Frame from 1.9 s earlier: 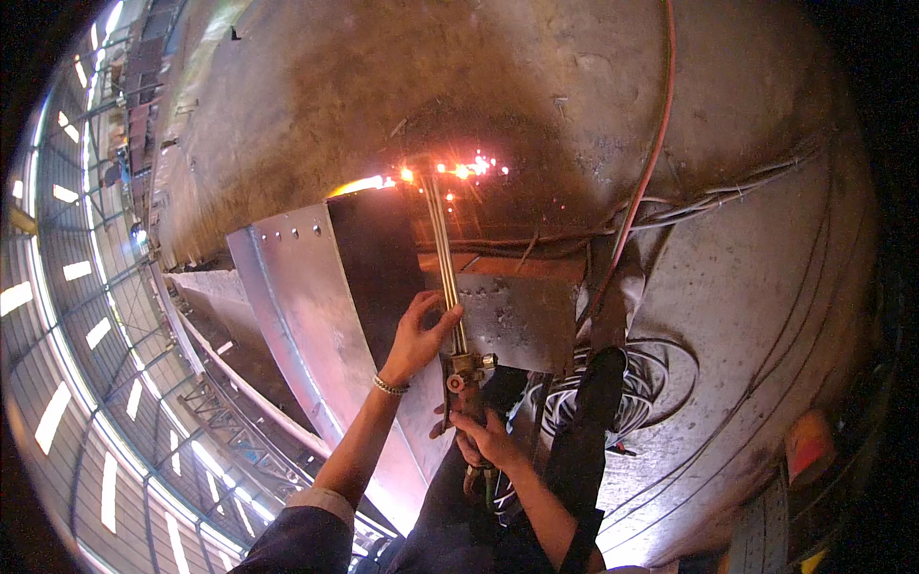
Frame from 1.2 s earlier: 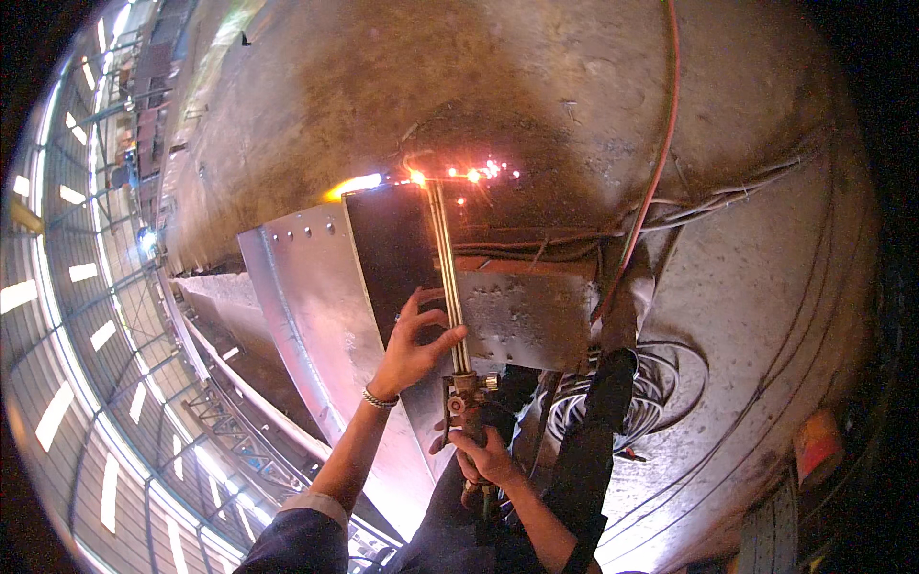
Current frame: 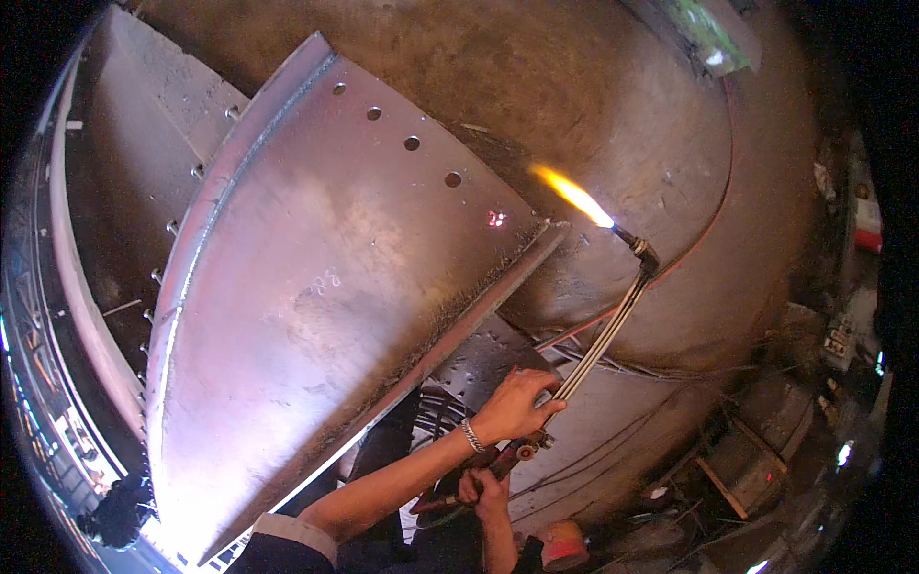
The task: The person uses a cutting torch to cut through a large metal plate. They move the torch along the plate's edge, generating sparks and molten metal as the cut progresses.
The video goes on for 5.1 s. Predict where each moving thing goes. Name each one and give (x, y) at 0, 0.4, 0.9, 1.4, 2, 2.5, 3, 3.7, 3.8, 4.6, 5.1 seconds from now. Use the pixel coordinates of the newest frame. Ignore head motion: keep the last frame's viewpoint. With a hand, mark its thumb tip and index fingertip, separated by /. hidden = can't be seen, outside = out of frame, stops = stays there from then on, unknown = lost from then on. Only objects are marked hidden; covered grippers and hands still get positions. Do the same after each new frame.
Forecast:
gas cutting torch: (584, 367) (572, 355) (522, 363) (497, 353) (490, 358) (484, 353) (490, 354) (493, 357) stops
left hand: (563, 406)/(553, 383) (552, 395)/(541, 377) (534, 385)/(516, 364) (516, 371)/(491, 354) (508, 376)/(488, 358) (504, 371)/(488, 354) (505, 371)/(487, 353) (506, 371)/(488, 355) (509, 373)/(487, 359) (510, 374)/(485, 362) (513, 372)/(493, 359)
right hand: (474, 469)/(477, 460) (465, 466)/(469, 456) (449, 455)/(443, 445) (437, 448)/(433, 446) (435, 455)/(428, 443) (424, 448)/(418, 438) (434, 454)/(430, 451) (439, 454)/(435, 455) stops

